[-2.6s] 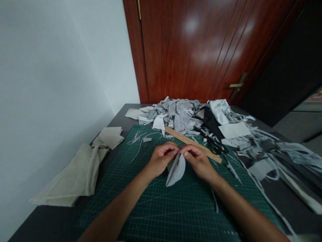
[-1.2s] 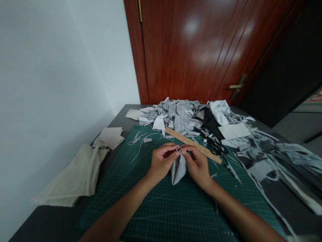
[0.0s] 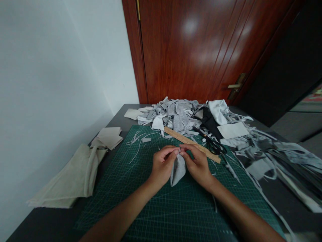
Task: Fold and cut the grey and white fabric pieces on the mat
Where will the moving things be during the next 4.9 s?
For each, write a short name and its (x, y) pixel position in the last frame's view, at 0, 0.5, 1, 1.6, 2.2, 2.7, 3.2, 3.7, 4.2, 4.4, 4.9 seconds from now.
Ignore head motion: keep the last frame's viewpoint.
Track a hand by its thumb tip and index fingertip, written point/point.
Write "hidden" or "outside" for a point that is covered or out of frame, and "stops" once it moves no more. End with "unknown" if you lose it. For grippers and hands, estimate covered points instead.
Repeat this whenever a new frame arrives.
folded light grey fabric piece: (178, 169) (179, 169) (178, 171) (187, 160) (189, 158) (188, 162) (190, 155) (191, 156) (185, 155) (184, 157) (186, 163)
left hand: (179, 150)/(182, 150) (179, 152)/(183, 152) (181, 152)/(183, 153) (192, 178)/(191, 155) (188, 163)/(187, 167) (192, 173)/(187, 172) (184, 159)/(179, 155) (184, 165)/(184, 164) (180, 156)/(172, 158) (176, 151)/(170, 160) (186, 163)/(183, 160)
right hand: (181, 152)/(178, 147) (182, 152)/(175, 148) (184, 154)/(175, 152) (191, 146)/(189, 147) (199, 140)/(198, 143) (192, 147)/(189, 147) (199, 147)/(197, 150) (197, 145)/(196, 142) (196, 148)/(193, 145) (194, 151)/(189, 148) (192, 153)/(188, 150)

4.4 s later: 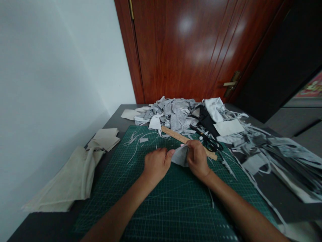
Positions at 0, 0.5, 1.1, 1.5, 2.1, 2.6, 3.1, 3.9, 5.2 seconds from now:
folded light grey fabric piece: (181, 156) (182, 161) (180, 159) (182, 156) (178, 161) (176, 163) (166, 155) (170, 166) (168, 159)
left hand: (172, 150)/(167, 159) (182, 161)/(180, 158) (180, 156)/(177, 159) (174, 158)/(178, 158) (180, 157)/(179, 153) (177, 152)/(175, 151) (160, 141)/(161, 143) (162, 146)/(166, 145) (157, 140)/(159, 139)
right hand: (190, 149)/(185, 147) (189, 151)/(184, 149) (185, 151)/(181, 151) (191, 147)/(186, 145) (182, 153)/(176, 152) (179, 152)/(176, 150) (170, 157)/(173, 150) (173, 150)/(173, 156) (174, 151)/(179, 154)

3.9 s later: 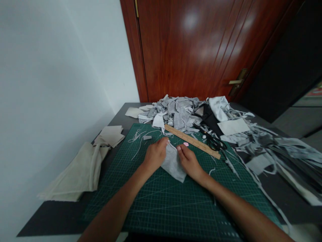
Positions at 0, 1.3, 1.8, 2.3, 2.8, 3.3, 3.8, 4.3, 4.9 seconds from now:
folded light grey fabric piece: (173, 163) (171, 156) (173, 148) (176, 146) (179, 153) (180, 161) (177, 161) (180, 162) (177, 160)
left hand: (165, 144)/(169, 142) (161, 137)/(163, 137) (159, 136)/(160, 136) (159, 134)/(157, 137) (163, 138)/(163, 147) (187, 160)/(182, 151) (178, 147)/(175, 150) (185, 156)/(180, 156) (178, 146)/(176, 147)
right hand: (176, 148)/(176, 154) (177, 149)/(182, 152) (185, 139)/(187, 141) (193, 135)/(193, 138) (189, 137)/(188, 140) (179, 147)/(182, 149) (177, 149)/(178, 150) (177, 148)/(181, 152) (179, 148)/(179, 147)

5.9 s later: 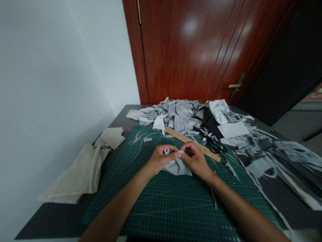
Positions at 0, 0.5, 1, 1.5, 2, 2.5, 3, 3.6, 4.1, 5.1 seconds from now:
folded light grey fabric piece: (178, 166) (177, 169) (177, 169) (178, 170) (180, 167) (180, 168) (179, 168) (177, 165) (181, 155) (180, 154)
left hand: (182, 154)/(180, 154) (181, 150)/(179, 154) (181, 152)/(178, 152) (181, 151)/(178, 152) (184, 157)/(181, 152) (182, 151)/(180, 154) (182, 152)/(181, 154) (180, 150)/(182, 151) (173, 144)/(170, 145) (168, 140)/(167, 144)
right hand: (177, 154)/(182, 152) (178, 154)/(180, 152) (178, 154)/(180, 155) (178, 154)/(178, 155) (180, 151)/(183, 151) (179, 154)/(181, 148) (179, 154)/(181, 153) (179, 151)/(182, 152) (196, 137)/(197, 141) (197, 138)/(198, 140)

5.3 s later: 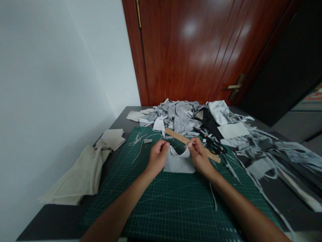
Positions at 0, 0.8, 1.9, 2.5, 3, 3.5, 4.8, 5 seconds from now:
folded light grey fabric piece: (179, 162) (171, 172) (173, 167) (176, 168) (176, 170) (178, 171) (175, 165) (175, 165)
left hand: (169, 143)/(169, 148) (177, 146)/(170, 156) (178, 150)/(176, 152) (177, 152)/(179, 155) (175, 155)/(177, 157) (175, 153)/(177, 142) (179, 152)/(178, 152) (179, 154)/(177, 154)
right hand: (188, 143)/(189, 146) (173, 159)/(174, 162) (175, 158)/(175, 162) (176, 155)/(178, 158) (175, 158)/(177, 161) (176, 156)/(178, 158) (179, 161)/(174, 162) (179, 161)/(175, 164)

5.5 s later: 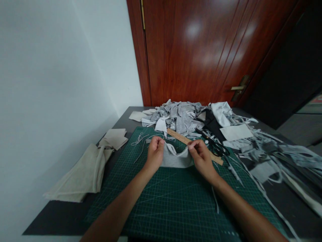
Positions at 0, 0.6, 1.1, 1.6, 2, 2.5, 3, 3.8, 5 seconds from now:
folded light grey fabric piece: (176, 158) (176, 160) (166, 160) (165, 163) (164, 172) (173, 174) (180, 174) (180, 173) (180, 169)
left hand: (163, 139)/(163, 143) (161, 141)/(162, 143) (152, 137)/(153, 138) (158, 139)/(159, 140) (164, 145)/(165, 147) (172, 149)/(172, 151) (181, 151)/(179, 154) (182, 154)/(180, 154) (181, 152)/(180, 151)
right hand: (190, 145)/(191, 148) (188, 145)/(191, 148) (181, 155)/(180, 158) (174, 169)/(173, 164) (176, 172)/(173, 176) (177, 168)/(171, 172) (179, 156)/(178, 152) (179, 155)/(180, 157) (180, 152)/(181, 155)

